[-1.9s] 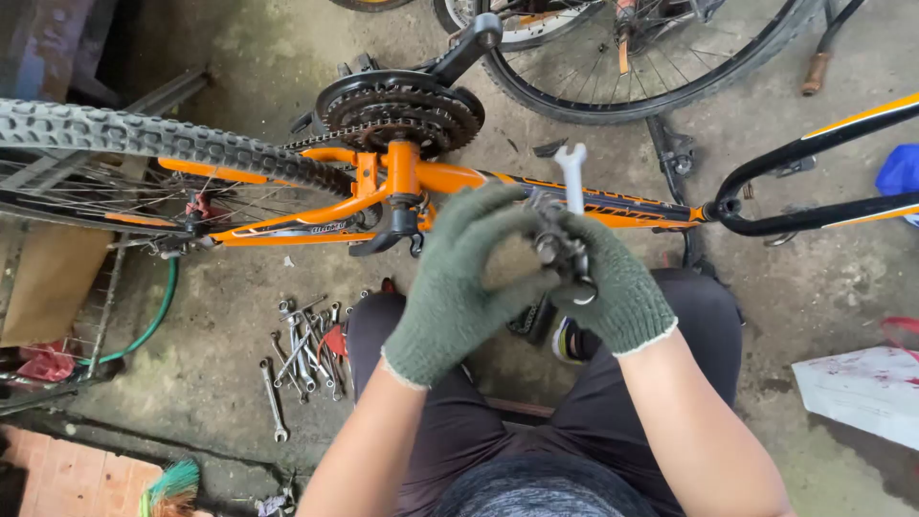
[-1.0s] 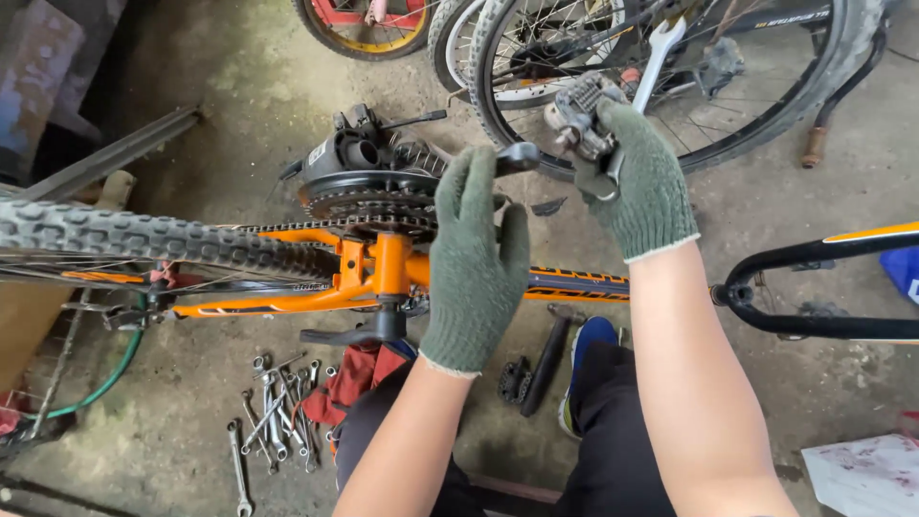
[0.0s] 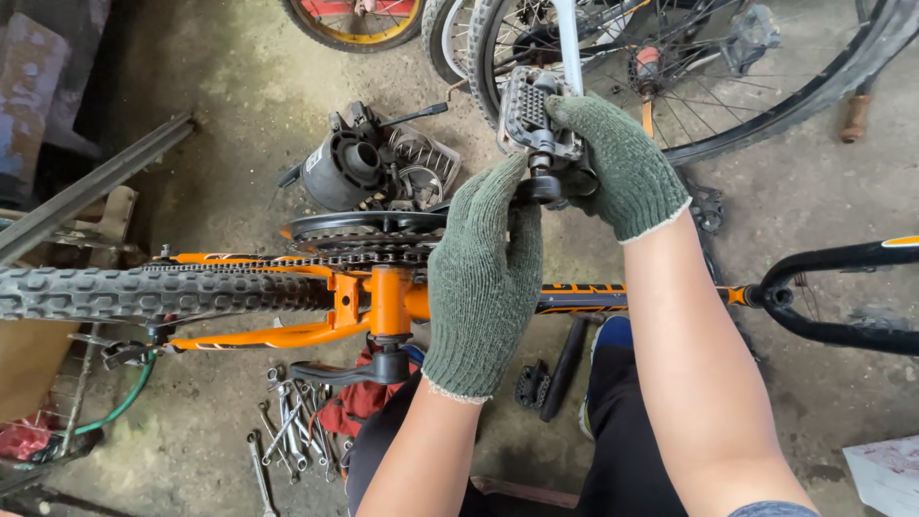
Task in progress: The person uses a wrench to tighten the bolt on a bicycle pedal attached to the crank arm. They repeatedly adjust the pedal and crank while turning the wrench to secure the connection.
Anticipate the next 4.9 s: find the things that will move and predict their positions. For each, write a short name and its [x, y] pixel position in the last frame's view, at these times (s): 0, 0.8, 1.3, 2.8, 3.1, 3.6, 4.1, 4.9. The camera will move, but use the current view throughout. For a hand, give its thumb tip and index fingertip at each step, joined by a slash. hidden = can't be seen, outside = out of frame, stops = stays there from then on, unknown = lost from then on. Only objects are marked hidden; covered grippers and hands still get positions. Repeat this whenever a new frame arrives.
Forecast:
silver combination wrench: [573, 69] [577, 66] [562, 67] [591, 54] [588, 59] [583, 60] [600, 61] [603, 67]
grey metal bicycle pedal: [540, 112] [529, 97] [523, 101] [542, 75] [540, 79] [539, 79] [553, 75] [552, 78]
black crank arm with chainrings: [495, 198] [528, 191] [541, 187] [492, 186] stops
left hand: [522, 219]/[517, 156] [537, 214]/[537, 153] [545, 206]/[549, 151] [550, 146]/[545, 88] [564, 147]/[555, 111] [582, 148]/[576, 115] [585, 141]/[568, 109] [592, 132]/[553, 88]
right hand: [570, 106]/[558, 117] [562, 92]/[540, 86] [557, 91]/[532, 89] [566, 79]/[544, 44] [565, 79]/[544, 43] [564, 80]/[538, 48] [571, 78]/[553, 45] [578, 78]/[559, 54]

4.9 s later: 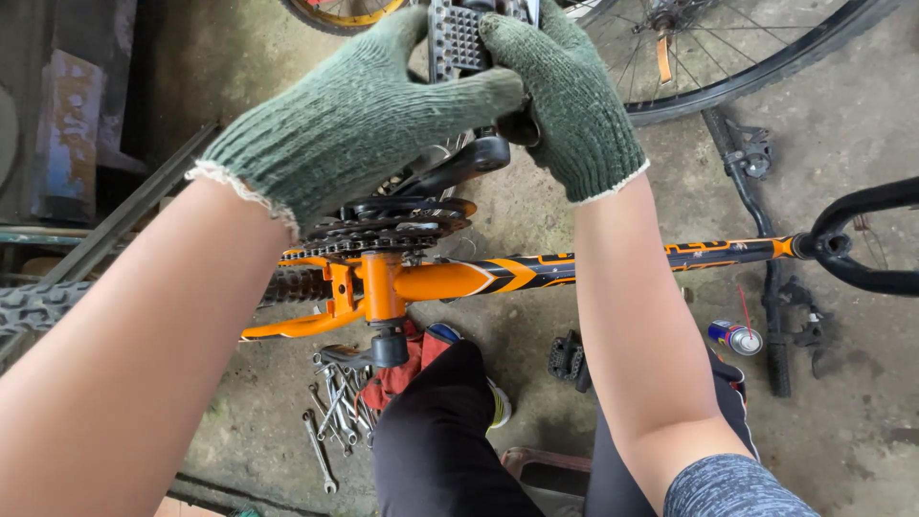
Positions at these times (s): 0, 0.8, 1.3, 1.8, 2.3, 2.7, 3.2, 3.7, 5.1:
silver combination wrench: [534, 13] [515, 14] [518, 13] [524, 15] [521, 11] [518, 12] [519, 12] [533, 12] [533, 12]
left hand: [503, 99]/[475, 51] [500, 108]/[499, 54] [511, 101]/[514, 63] [479, 112]/[495, 47] [489, 113]/[495, 63] [491, 98]/[487, 82] [498, 106]/[500, 77] [499, 115]/[507, 71] [510, 109]/[511, 44]
right hand: [503, 33]/[484, 8] [494, 35]/[467, 16] [492, 34]/[466, 7] [499, 36]/[475, 7] [498, 32]/[471, 8] [496, 34]/[466, 9] [504, 34]/[479, 37] [500, 36]/[480, 7] [502, 30]/[482, 1]

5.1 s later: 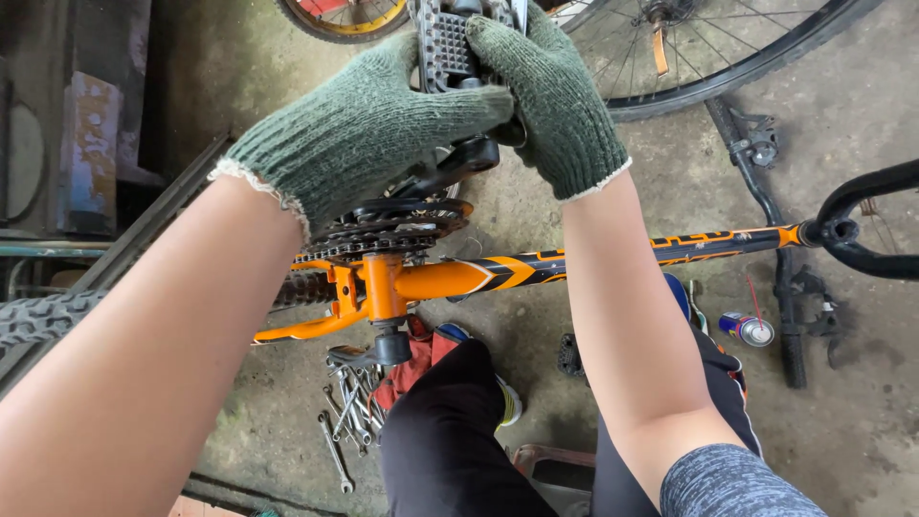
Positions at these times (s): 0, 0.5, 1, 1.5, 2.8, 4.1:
grey metal bicycle pedal: [459, 46] [465, 47] [462, 49] [461, 46] [480, 58] [457, 59]
left hand: [496, 116]/[498, 52] [468, 118]/[485, 75] [473, 126]/[480, 81] [504, 124]/[502, 93] [476, 183]/[454, 46] [461, 235]/[418, 177]
right hand: [490, 38]/[471, 11] [493, 34]/[476, 3] [486, 33]/[462, 7] [483, 23]/outside [508, 41]/[487, 38] [484, 50]/[470, 1]

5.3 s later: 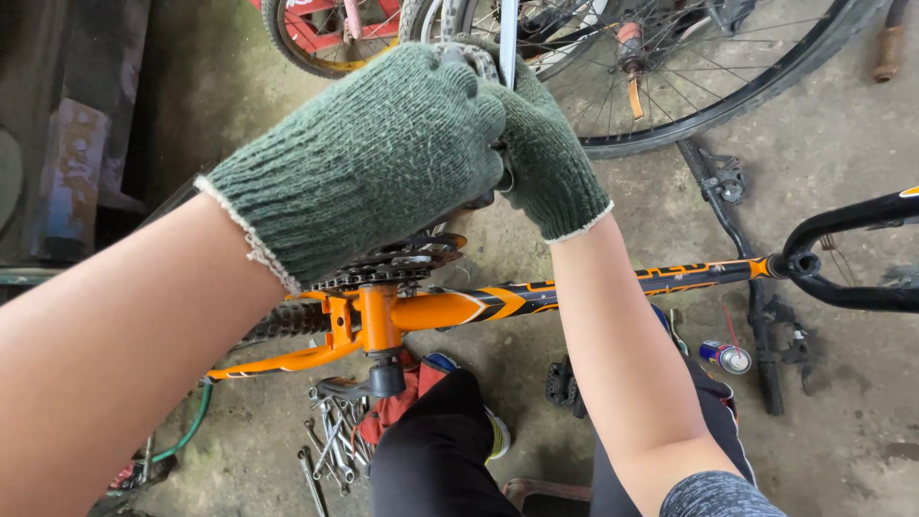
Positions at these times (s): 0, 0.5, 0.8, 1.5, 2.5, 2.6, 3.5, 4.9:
silver combination wrench: [508, 57] [507, 55] [503, 55] [538, 116] [488, 160] [488, 161] [498, 123] [494, 126]
grey metal bicycle pedal: [462, 60] [450, 75] [445, 77] [437, 99] stops
left hand: [479, 165]/[469, 153] [418, 163]/[453, 92] [413, 68]/outside [422, 76]/[441, 60] [417, 79]/[430, 52] [416, 75]/[431, 58] [417, 80]/[422, 52] [418, 81]/[425, 63]
right hand: [479, 89]/[468, 62] [472, 81]/[461, 44] [464, 75]/[455, 38] [504, 143]/[497, 153] [476, 160]/[458, 165] [473, 158]/[461, 168] [487, 144]/[473, 150] [457, 149]/[456, 166]

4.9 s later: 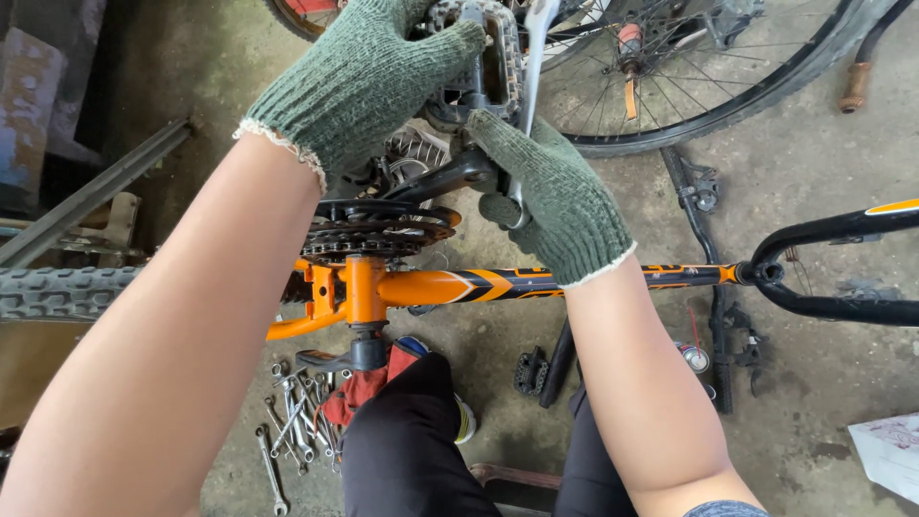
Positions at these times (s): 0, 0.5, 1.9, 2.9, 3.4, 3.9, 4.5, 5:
silver combination wrench: [528, 101] [510, 165] [523, 131] [512, 145] [531, 88] [540, 82] [571, 112] [659, 166]
grey metal bicycle pedal: [474, 63] [470, 64] [467, 65] [456, 68] [452, 103] [458, 97] [411, 176] [411, 176]
black crank arm with chainrings: [437, 180] [437, 180] [437, 180] [437, 180] [448, 187] [457, 186] [453, 189] [439, 197]
left hand: [462, 41]/[466, 26] [466, 38]/[458, 22] [467, 38]/[452, 45] [467, 40]/[461, 36] [475, 51]/outside [464, 215]/[489, 199] [453, 205]/[483, 182] [438, 207]/[476, 185]
right hand: [490, 119]/[482, 139] [510, 124]/[499, 148] [527, 105]/[493, 119] [500, 114]/[475, 149] [534, 83]/[487, 93] [519, 101]/[527, 111] [582, 103]/[542, 112] [667, 232]/[665, 186]

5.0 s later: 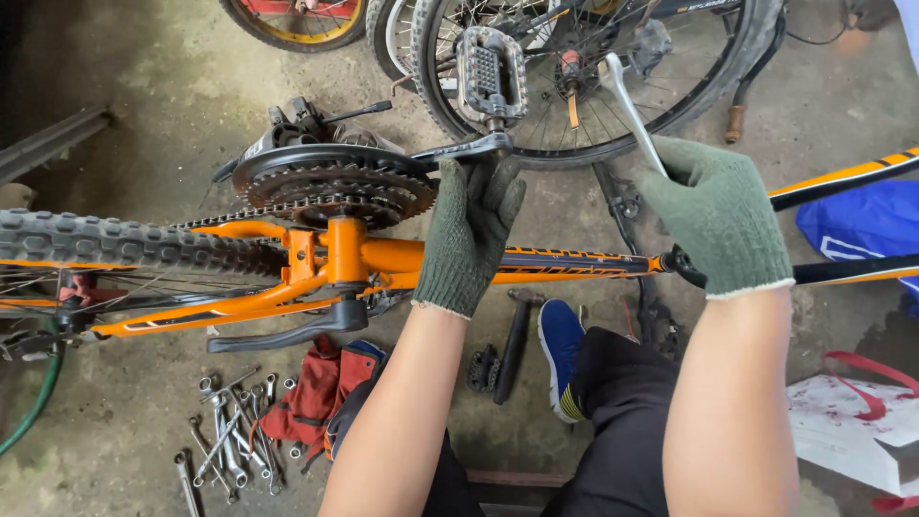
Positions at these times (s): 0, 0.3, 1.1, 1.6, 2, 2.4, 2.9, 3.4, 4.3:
silver combination wrench: [639, 129] [633, 132] [600, 172] [621, 125] [630, 122] [635, 105] [591, 129] [595, 131] [526, 99]
black crank arm with chainrings: [457, 152] [462, 159] [463, 163] [463, 163] [463, 162] [465, 168] stops
left hand: [450, 166]/[483, 151] [461, 161]/[490, 150] [473, 157]/[500, 153] [473, 161]/[493, 157] [470, 157]/[498, 155] [475, 162]/[502, 158] [484, 166]/[502, 162] [483, 163]/[504, 163] [494, 171]/[507, 167]
right hand: [647, 179]/[640, 149] [662, 180]/[661, 134] [634, 211]/[640, 108] [671, 102]/[700, 63] [684, 83]/[720, 24] [751, 79]/[728, 94] [678, 99]/[733, 13] [672, 100]/[722, 20] [523, 99]/[511, 77]

